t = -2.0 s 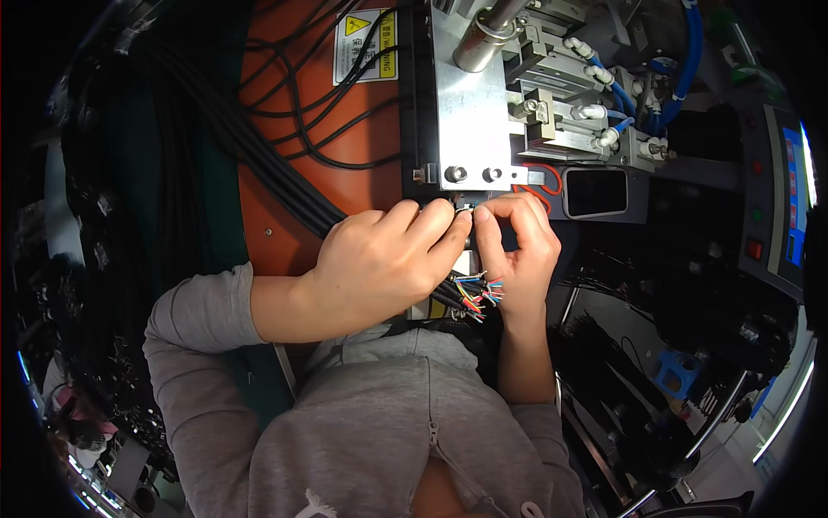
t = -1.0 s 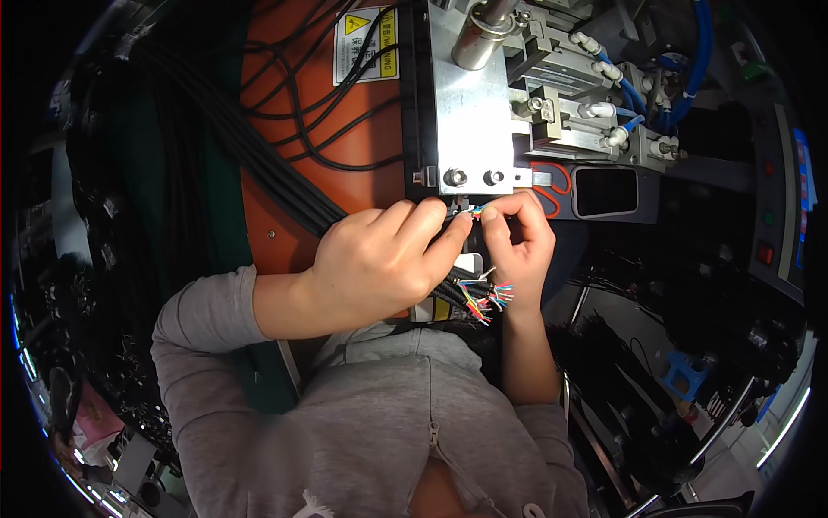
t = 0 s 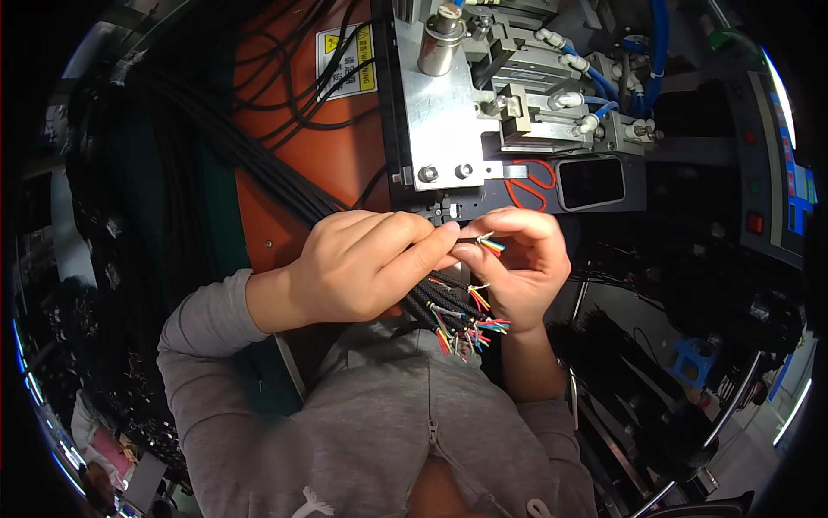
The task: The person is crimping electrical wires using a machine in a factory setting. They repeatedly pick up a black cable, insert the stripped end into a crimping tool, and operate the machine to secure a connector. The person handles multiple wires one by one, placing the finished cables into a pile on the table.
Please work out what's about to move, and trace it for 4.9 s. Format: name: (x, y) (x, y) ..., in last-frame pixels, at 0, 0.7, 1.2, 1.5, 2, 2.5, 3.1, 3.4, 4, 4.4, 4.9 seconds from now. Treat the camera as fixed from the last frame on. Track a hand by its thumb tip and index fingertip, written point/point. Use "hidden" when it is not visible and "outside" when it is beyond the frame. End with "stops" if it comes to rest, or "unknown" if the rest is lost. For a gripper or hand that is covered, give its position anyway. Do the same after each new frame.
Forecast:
bundle of black cables: (295, 193) (294, 200) (291, 212) (292, 210) (288, 211) (283, 198) (288, 201) (290, 206) (290, 212) (286, 207) (283, 204)
black cable with stripped end: (471, 240) (457, 228) (447, 209) (447, 209) (371, 195) (357, 185) (357, 185) (357, 185) (357, 185) hidden hidden
black cable with stripped end: hidden hidden hidden hidden hidden (455, 229) (462, 233) (465, 221) (452, 211) (453, 210) (410, 197)
left hand: (435, 262)/(447, 227) (431, 249)/(439, 233) (422, 239)/(448, 216) (422, 236)/(448, 215) (404, 235)/(409, 220) (432, 246)/(433, 223) (427, 252)/(446, 224) (426, 249)/(451, 222) (422, 243)/(447, 215) (420, 234)/(439, 212) (397, 233)/(411, 201)
right hand: (454, 247)/(475, 226) (468, 232)/(479, 229) (468, 214)/(474, 217) (468, 208)/(474, 215) (464, 230)/(474, 217) (449, 234)/(462, 221) (467, 239)/(474, 235) (479, 218)/(482, 213) (468, 214)/(473, 217) (467, 206)/(470, 216) (445, 240)/(447, 222)

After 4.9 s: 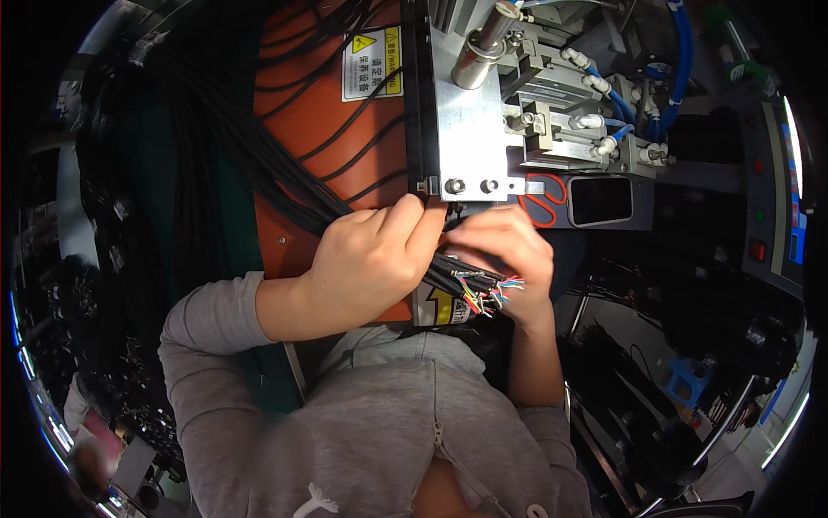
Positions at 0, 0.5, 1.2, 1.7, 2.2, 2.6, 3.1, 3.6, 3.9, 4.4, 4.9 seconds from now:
bundle of black cables: (303, 198) (311, 178) (309, 187) (313, 198) (312, 197) (308, 190) (305, 189) (308, 181) (306, 181) (305, 183) (307, 190)
black cable with stripped end: hidden (483, 263) (476, 237) (480, 225) (466, 221) (465, 210) hidden hidden hidden hidden hidden
black cable with stripped end: hidden hidden hidden hidden hidden hidden (504, 267) (510, 262) (477, 250) (476, 244) (484, 236)
left hand: (414, 236)/(431, 207) (455, 263)/(474, 240) (444, 256)/(459, 234) (439, 251)/(472, 228) (443, 242)/(463, 224) (438, 239)/(456, 221) (438, 240)/(449, 217) (462, 287)/(485, 246) (449, 270)/(455, 243) (454, 258)/(456, 242) (440, 244)/(466, 232)
right hand: (461, 247)/(465, 230) (476, 265)/(502, 255) (477, 240)/(497, 238) (488, 222)/(496, 224) (484, 218)/(485, 225) (477, 215)/(486, 209) (496, 269)/(506, 255) (493, 268)/(510, 249) (484, 257)/(498, 245) (478, 250)/(489, 234) (494, 244)/(498, 242)

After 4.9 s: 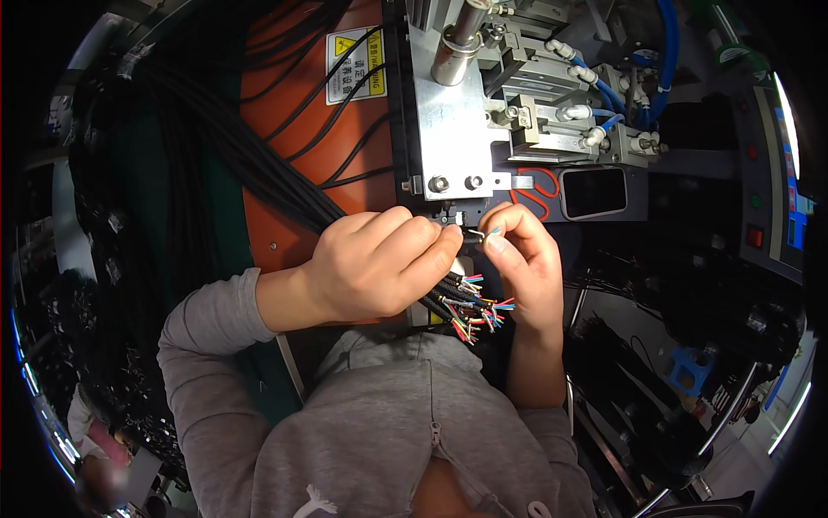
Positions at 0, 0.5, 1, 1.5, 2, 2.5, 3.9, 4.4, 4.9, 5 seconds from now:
black cable with stripped end: (472, 234) (460, 217) (459, 216) (460, 213) (460, 214) (462, 217) hidden hidden hidden hidden
black cable with stripped end: hidden hidden hidden hidden hidden hidden hidden (469, 260) (459, 251) (463, 237)
left hand: (429, 244)/(454, 231) (427, 253)/(456, 222) (433, 243)/(455, 220) (433, 239)/(445, 225) (432, 240)/(447, 224) (429, 242)/(447, 224) (424, 253)/(455, 221) (438, 268)/(459, 235) (435, 257)/(441, 235) (438, 255)/(442, 236)
right hand: (484, 242)/(488, 239) (473, 218)/(479, 219) (473, 217)/(476, 222) (473, 220)/(478, 211) (475, 214)/(479, 210) (473, 217)/(479, 212) (464, 263)/(472, 249) (458, 261)/(475, 244) (458, 254)/(473, 231) (464, 248)/(475, 228)

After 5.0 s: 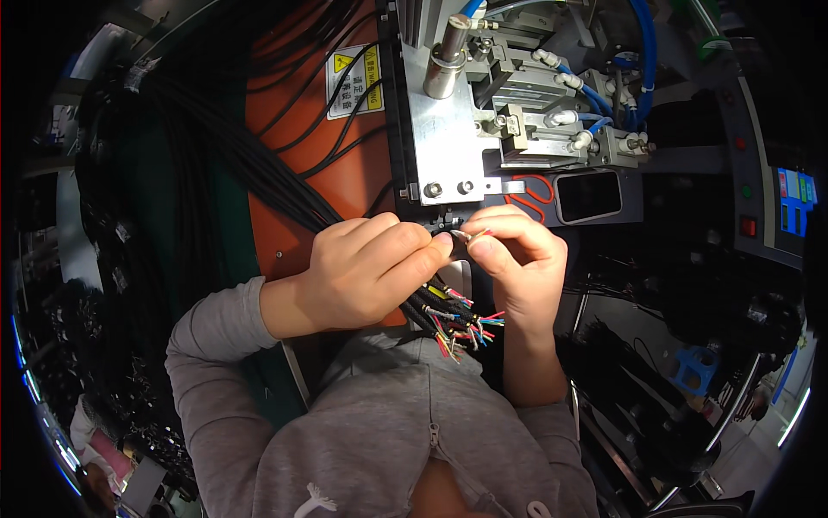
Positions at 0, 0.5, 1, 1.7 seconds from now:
bundle of black cables: (295, 198) (294, 204) (301, 217) (299, 208)
black cable with stripped end: (459, 241) (464, 246) (457, 223) (441, 214)
left hand: (436, 260)/(439, 241) (427, 258)/(447, 237) (428, 257)/(452, 228) (419, 247)/(436, 226)
right hand: (460, 251)/(470, 232) (477, 249)/(480, 246) (470, 225)/(477, 231) (466, 215)/(469, 220)

